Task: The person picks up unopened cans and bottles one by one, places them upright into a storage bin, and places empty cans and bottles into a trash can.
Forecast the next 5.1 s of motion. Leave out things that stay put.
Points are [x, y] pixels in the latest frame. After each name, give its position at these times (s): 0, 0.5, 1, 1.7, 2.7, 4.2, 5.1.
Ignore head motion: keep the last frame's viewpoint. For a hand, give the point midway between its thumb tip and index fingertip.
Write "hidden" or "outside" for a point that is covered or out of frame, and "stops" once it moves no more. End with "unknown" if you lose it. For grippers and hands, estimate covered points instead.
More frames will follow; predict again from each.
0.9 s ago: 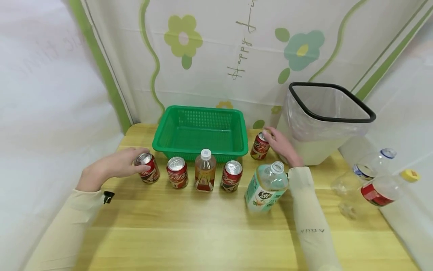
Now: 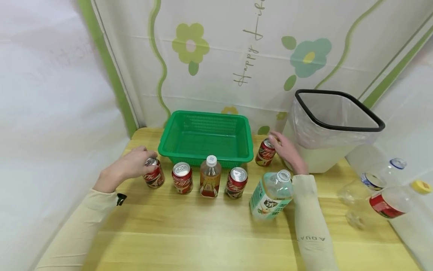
red Coca-Cola can: [154, 173] [153, 172] [155, 171] [156, 170] [157, 148] [179, 131] [184, 132]
left hand: [155, 163] [154, 163] [153, 163] [154, 162] [155, 139] [180, 119] [187, 121]

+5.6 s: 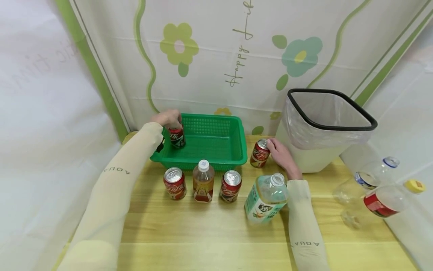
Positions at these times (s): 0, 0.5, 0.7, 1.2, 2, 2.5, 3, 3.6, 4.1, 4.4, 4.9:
left hand: [180, 125] [181, 123] [181, 123] [181, 120] [179, 119] [177, 121] [179, 130] [180, 147] [179, 163] [181, 170] [181, 175]

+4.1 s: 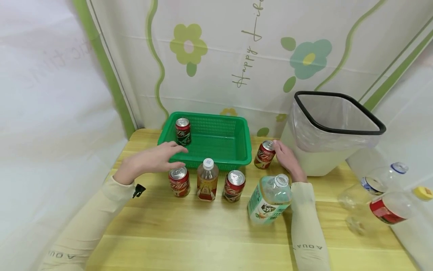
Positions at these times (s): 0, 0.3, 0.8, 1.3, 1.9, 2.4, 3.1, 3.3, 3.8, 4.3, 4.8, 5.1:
red Coca-Cola can: [179, 181] [179, 181] [179, 181] [181, 181] [181, 181] [182, 183] [180, 175] [178, 171] [176, 159] [175, 148] [174, 140] [173, 137]
left hand: [185, 161] [186, 168] [186, 172] [184, 175] [183, 177] [183, 178] [179, 167] [177, 164] [177, 151] [178, 139] [177, 130] [177, 127]

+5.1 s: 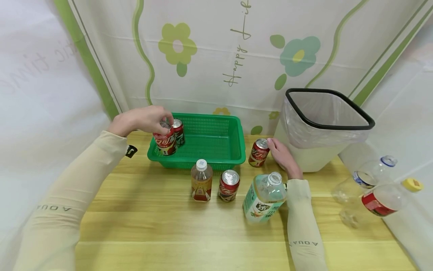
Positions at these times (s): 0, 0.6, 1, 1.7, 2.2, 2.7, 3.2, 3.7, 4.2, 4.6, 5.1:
red Coca-Cola can: [164, 139] [169, 141] [171, 142] stops
left hand: [168, 129] [173, 131] [175, 133] [178, 132] [179, 130] [176, 129] [165, 131] [155, 136] [152, 139] [150, 143] [150, 145]

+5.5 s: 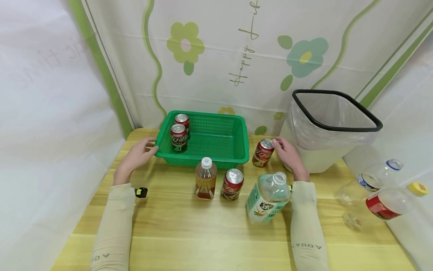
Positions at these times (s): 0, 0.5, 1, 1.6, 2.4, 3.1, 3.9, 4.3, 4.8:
right hand: [275, 139] [275, 138] [274, 136] [267, 132] [259, 136] [260, 139] [261, 143] stops

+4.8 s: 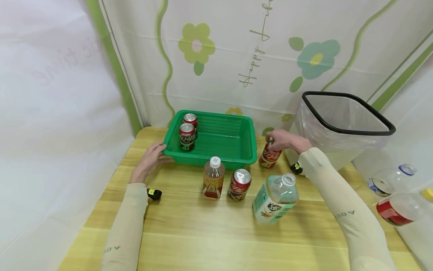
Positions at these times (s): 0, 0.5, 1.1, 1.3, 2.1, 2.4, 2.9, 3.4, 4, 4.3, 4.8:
red Coca-Cola can: [271, 154] [270, 154] [270, 154] [270, 154] [273, 154] [273, 154] [272, 154] [272, 154] [273, 150] [272, 146] [267, 135]
right hand: [269, 145] [269, 145] [270, 145] [271, 145] [272, 145] [272, 146] [273, 147] [273, 147] [273, 143] [271, 139] [266, 127]

